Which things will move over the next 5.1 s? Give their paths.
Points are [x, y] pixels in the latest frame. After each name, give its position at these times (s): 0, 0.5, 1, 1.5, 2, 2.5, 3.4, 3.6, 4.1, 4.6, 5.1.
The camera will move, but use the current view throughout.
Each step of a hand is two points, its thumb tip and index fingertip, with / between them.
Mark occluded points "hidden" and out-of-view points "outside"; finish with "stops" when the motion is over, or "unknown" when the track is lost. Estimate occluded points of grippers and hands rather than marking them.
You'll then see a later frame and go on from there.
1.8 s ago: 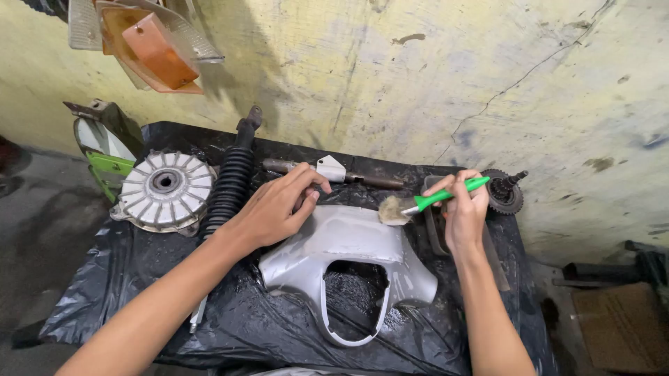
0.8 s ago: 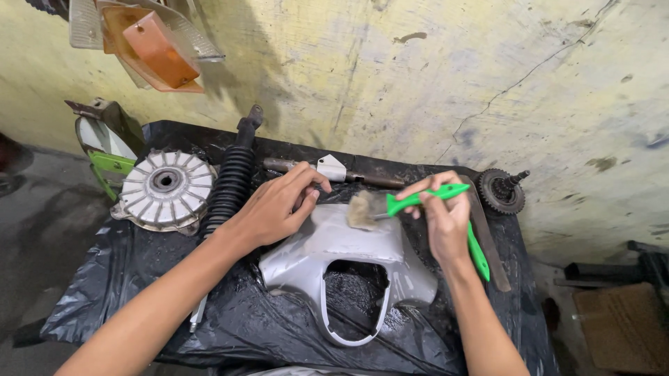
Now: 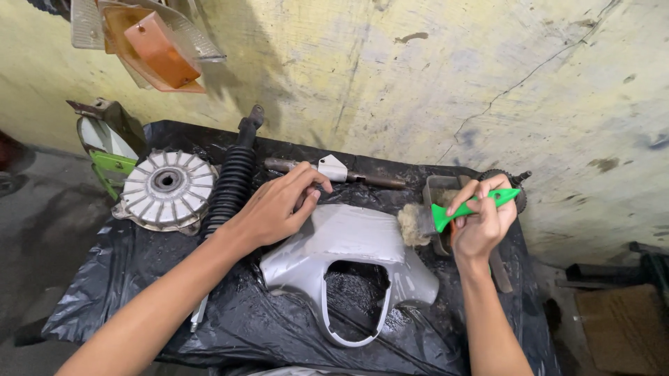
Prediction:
green-handled paintbrush: [455, 212] [363, 219] [471, 252] [426, 242] [497, 293] [467, 280] [454, 283] [441, 289] [458, 271] [451, 286] [454, 273]
right hand: [470, 200]/[482, 199] [376, 212]/[389, 211] [494, 237]/[504, 239] [450, 244]/[454, 248] [524, 283]/[533, 287] [497, 284]/[506, 275] [483, 279]/[485, 261] [471, 280]/[468, 257] [489, 266]/[495, 258] [476, 269]/[481, 263] [484, 269]/[490, 265]

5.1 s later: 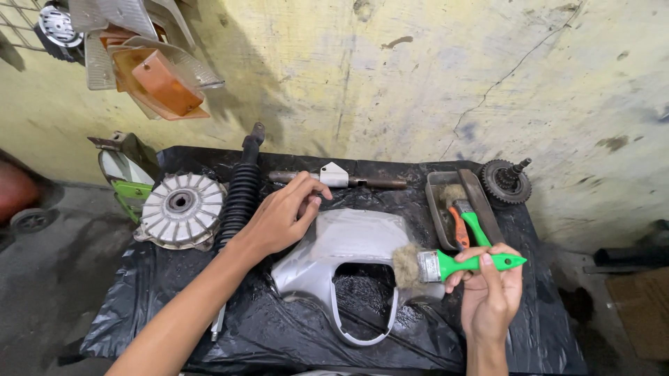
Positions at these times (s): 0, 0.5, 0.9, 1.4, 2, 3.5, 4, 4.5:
green-handled paintbrush: [457, 265] [456, 275] [464, 269] [444, 241] [348, 246] [365, 203] [339, 241] [380, 227]
left hand: [316, 200]/[325, 201] [317, 199]/[326, 201] [316, 200]/[324, 201] [317, 201]/[324, 203] [317, 198]/[324, 193] [302, 184]/[315, 181] stops
right hand: [486, 258]/[492, 254] [483, 259]/[486, 256] [490, 258]/[498, 258] [462, 232]/[486, 230] [360, 235]/[375, 222] [375, 194]/[386, 196] [348, 231]/[362, 229] [395, 211]/[409, 214]

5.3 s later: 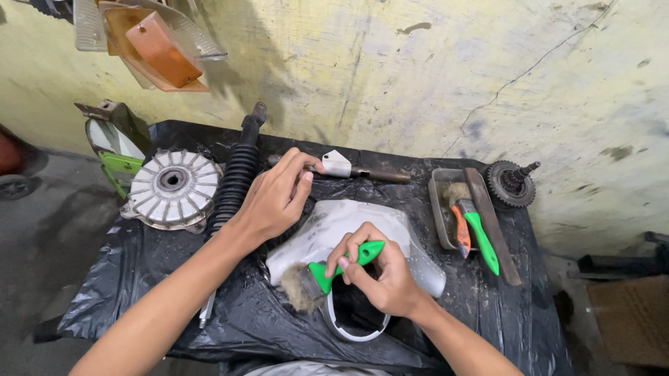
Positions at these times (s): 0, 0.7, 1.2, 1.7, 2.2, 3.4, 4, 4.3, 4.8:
green-handled paintbrush: [331, 270] [319, 259] [313, 259] [313, 251] [326, 259] [332, 276] [361, 254] [336, 270] [364, 249]
right hand: [340, 258]/[353, 261] [330, 257]/[345, 258] [320, 262]/[335, 260] [316, 267]/[329, 262] [344, 262]/[355, 259] [341, 266]/[342, 258] [377, 243]/[383, 240] [345, 264]/[347, 257] [377, 241]/[387, 231]

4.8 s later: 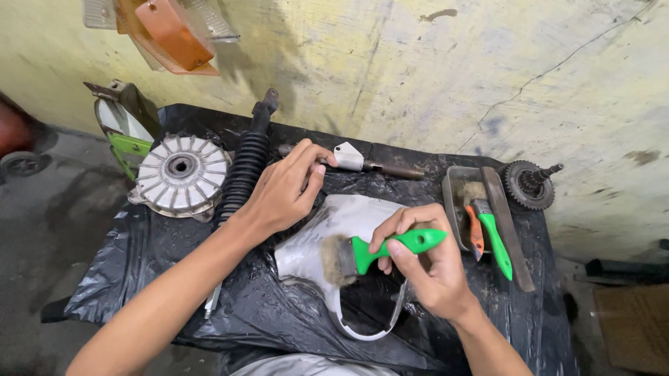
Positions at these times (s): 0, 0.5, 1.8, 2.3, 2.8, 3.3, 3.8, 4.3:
green-handled paintbrush: [377, 251] [338, 301] [357, 233] [409, 207] [424, 208] [421, 210] [395, 215] [434, 219]
right hand: [392, 244]/[403, 233] [340, 305]/[349, 288] [373, 231]/[387, 221] [429, 194]/[444, 194] [447, 190]/[461, 193] [445, 190]/[458, 195] [417, 202]/[429, 200] [455, 192]/[470, 197]

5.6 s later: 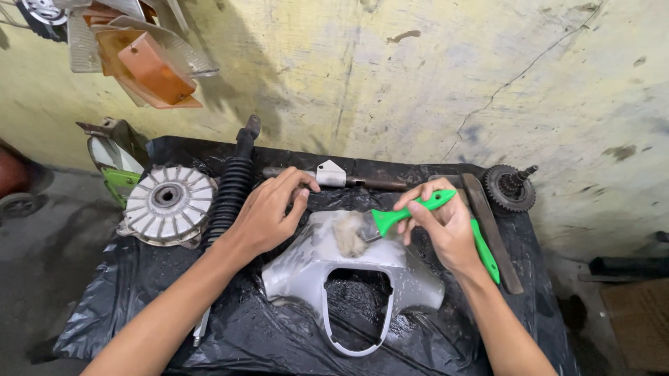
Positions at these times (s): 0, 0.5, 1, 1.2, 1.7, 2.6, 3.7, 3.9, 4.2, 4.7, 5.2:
green-handled paintbrush: [395, 217] [420, 219] [420, 211] [391, 215] [429, 216] [442, 211] [419, 242] [438, 232] [418, 266] [460, 263] [448, 298]
left hand: [306, 190]/[315, 190] [306, 193]/[313, 190] [309, 193]/[316, 191] [310, 195]/[316, 194] [327, 231]/[326, 208] [324, 213]/[327, 202] [322, 207]/[326, 206] stops
right hand: [411, 203]/[424, 198] [438, 194]/[450, 194] [436, 190]/[452, 193] [405, 202]/[420, 202] [446, 191]/[462, 193] [458, 185]/[474, 188] [431, 210]/[437, 204] [459, 206]/[460, 196] [427, 245]/[424, 232] [489, 253]/[497, 240] [477, 283]/[476, 268]

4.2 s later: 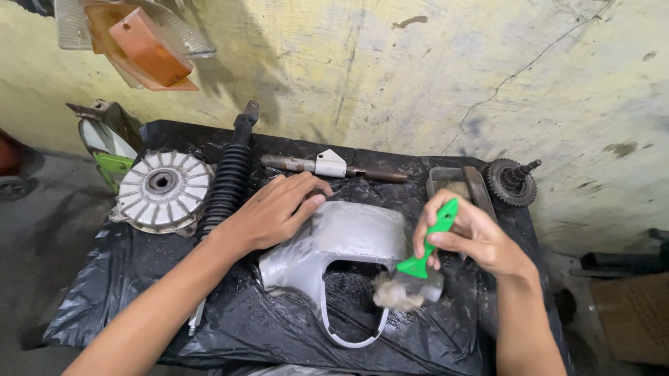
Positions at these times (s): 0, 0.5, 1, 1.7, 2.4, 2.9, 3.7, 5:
green-handled paintbrush: [420, 259] [462, 256] [448, 292] [483, 275] [479, 274] [469, 259] [468, 257] [470, 272]
right hand: [429, 237]/[427, 224] [492, 247]/[501, 235] [479, 278]/[478, 263] [514, 267]/[528, 269] [513, 268]/[529, 269] [502, 264]/[510, 259] [494, 258]/[505, 258] [497, 276]/[505, 277]

